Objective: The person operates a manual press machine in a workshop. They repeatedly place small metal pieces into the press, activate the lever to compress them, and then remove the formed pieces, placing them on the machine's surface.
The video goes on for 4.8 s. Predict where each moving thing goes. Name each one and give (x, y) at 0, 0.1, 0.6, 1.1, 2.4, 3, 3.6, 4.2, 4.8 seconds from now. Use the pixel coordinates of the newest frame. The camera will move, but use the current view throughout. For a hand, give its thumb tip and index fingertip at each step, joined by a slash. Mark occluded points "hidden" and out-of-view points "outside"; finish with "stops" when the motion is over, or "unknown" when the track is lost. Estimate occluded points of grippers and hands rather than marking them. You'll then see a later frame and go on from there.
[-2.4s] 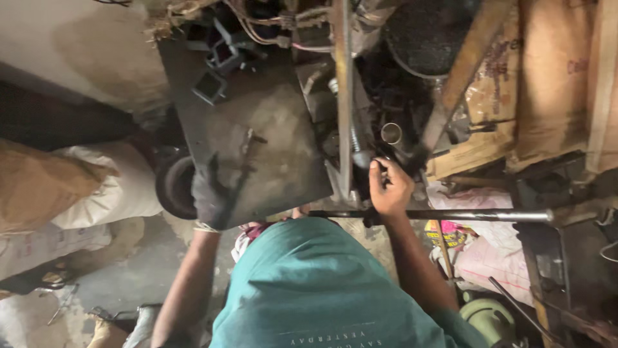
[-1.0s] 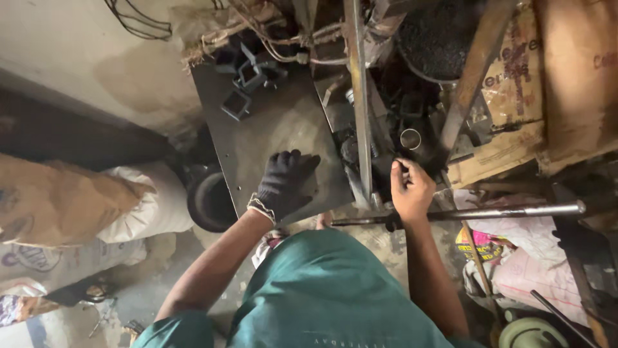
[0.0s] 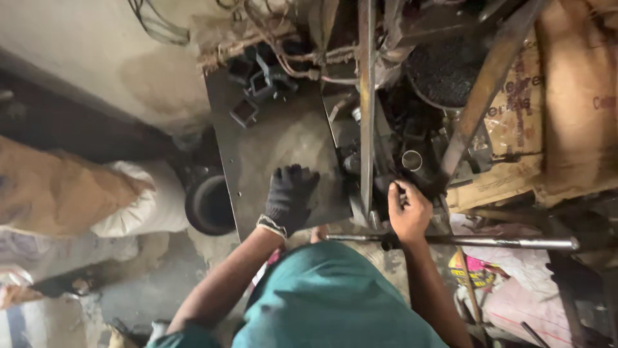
rectangular metal mold block: (307, 193) (308, 196) (275, 200) (268, 198) (262, 202) (253, 203) (257, 203) (241, 207) (241, 207)
square dark molded piece: hidden hidden hidden (297, 196) (313, 183) (240, 113) (244, 110) stops
metal mold insert plate: (339, 107) (339, 107) (339, 107) (339, 107) (339, 107) (339, 107) (339, 107) (332, 106) (318, 168)
left hand: (314, 208)/(319, 175) (315, 206)/(314, 179) (285, 217)/(266, 181) (271, 225)/(259, 176) (267, 191)/(258, 175) (262, 192)/(256, 175) (259, 192)/(255, 175) (341, 121)/(330, 106) (320, 180)/(315, 174)
right hand: (392, 185)/(397, 182) (392, 186)/(396, 183) (356, 219)/(353, 213) (290, 188)/(286, 185) (318, 172)/(316, 185) (250, 122)/(248, 115) (307, 175)/(304, 164) (379, 201)/(379, 196) (332, 205)/(335, 186)

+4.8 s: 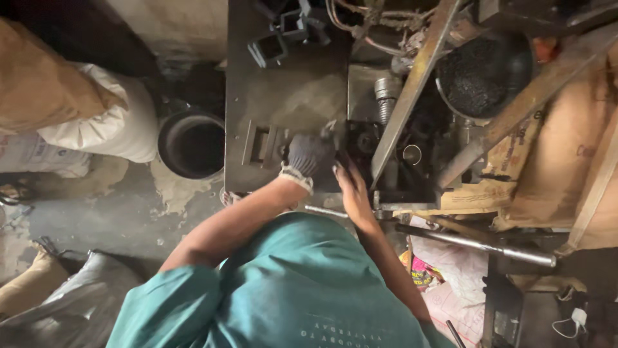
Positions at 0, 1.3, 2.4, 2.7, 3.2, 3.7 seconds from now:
rectangular metal mold block: (262, 145) (285, 146) hidden hidden hidden hidden
metal mold insert plate: (326, 132) (297, 144) hidden hidden hidden hidden
left hand: (331, 143)/(326, 135) (285, 175)/(263, 128) (368, 74)/(353, 40) (356, 66)/(353, 50) (376, 77)/(377, 68) (386, 63)/(379, 64)
right hand: (339, 171)/(344, 154) (393, 177)/(388, 165) (413, 120)/(409, 118) (402, 77)/(399, 75) (408, 76)/(409, 74) (468, 114)/(467, 105)

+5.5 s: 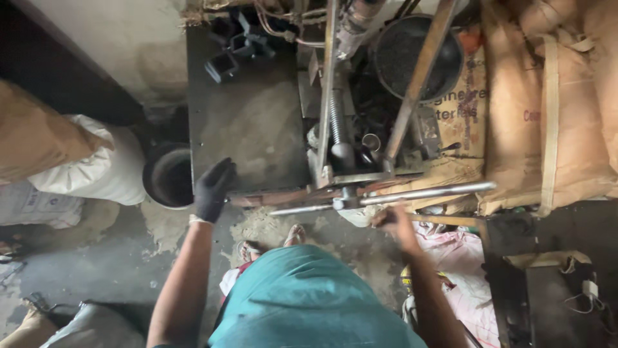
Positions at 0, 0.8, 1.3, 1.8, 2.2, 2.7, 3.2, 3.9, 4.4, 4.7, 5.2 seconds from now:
long steel press handle bar: (381, 199) (351, 200) (342, 191) (350, 189) (344, 198) (343, 199) (345, 202) stops
left hand: (233, 173)/(233, 162) (276, 221)/(261, 220) (255, 205)/(242, 195) (265, 206)/(256, 196) (264, 210)/(256, 203) (271, 215)/(262, 209) (274, 219)/(262, 212) (277, 218)/(263, 214) stops
right hand: (399, 204)/(382, 213) (467, 167)/(465, 172) (446, 162)/(437, 149) (440, 167)/(437, 166) (448, 126)/(454, 116) (428, 110)/(428, 103) (429, 105)/(433, 96) stops

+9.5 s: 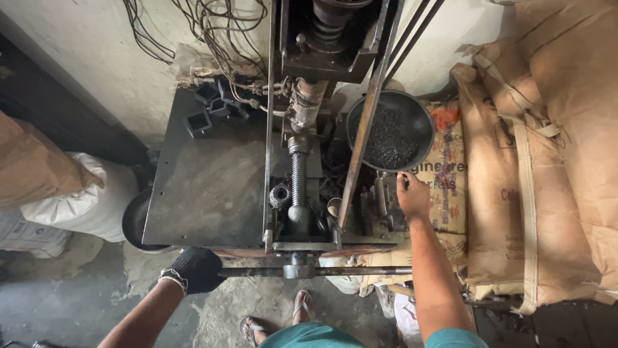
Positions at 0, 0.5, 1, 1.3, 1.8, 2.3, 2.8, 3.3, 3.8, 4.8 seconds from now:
left hand: (220, 277)/(210, 276) (220, 276)/(210, 276) (220, 277)/(210, 277) (221, 278)/(210, 278) (221, 277)/(210, 278) (222, 276)/(213, 275) (220, 279)/(212, 275) (219, 280)/(211, 279) (225, 271)/(219, 267) (223, 269)/(219, 263)
right hand: (400, 175)/(401, 171) (400, 175)/(401, 171) (399, 174)/(400, 171) (399, 175)/(400, 171) (399, 174)/(400, 171) (400, 174)/(401, 171) (403, 177)/(403, 174) (410, 176)/(407, 171) (408, 184)/(413, 181) (418, 217)/(417, 215)

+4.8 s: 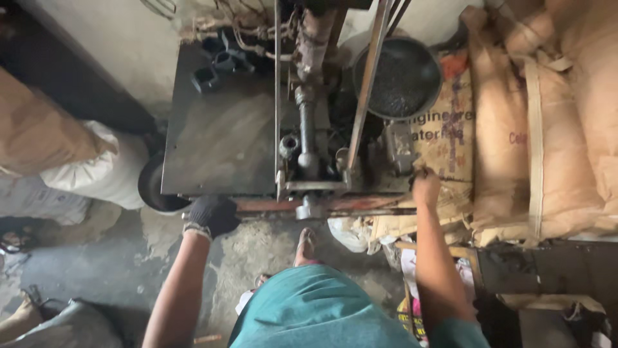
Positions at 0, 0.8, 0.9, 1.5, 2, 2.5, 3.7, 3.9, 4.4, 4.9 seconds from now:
long steel press handle bar: (309, 212) (311, 218) (311, 218) (311, 217) (310, 228) (312, 228) (313, 219) (313, 215) (313, 215) (310, 211)
left hand: (234, 218)/(229, 214) (238, 220)/(232, 219) (239, 219)/(232, 219) (239, 219)/(232, 221) (241, 225)/(231, 226) (245, 224)/(234, 225) (239, 221)/(235, 218) (239, 220)/(235, 216) (239, 218)/(236, 213) (237, 218)/(234, 211)
right hand: (421, 167)/(421, 165) (428, 172)/(419, 174) (428, 171)/(420, 174) (417, 122)/(421, 126) (399, 69)/(411, 64) (393, 77)/(399, 79) outside outside outside outside

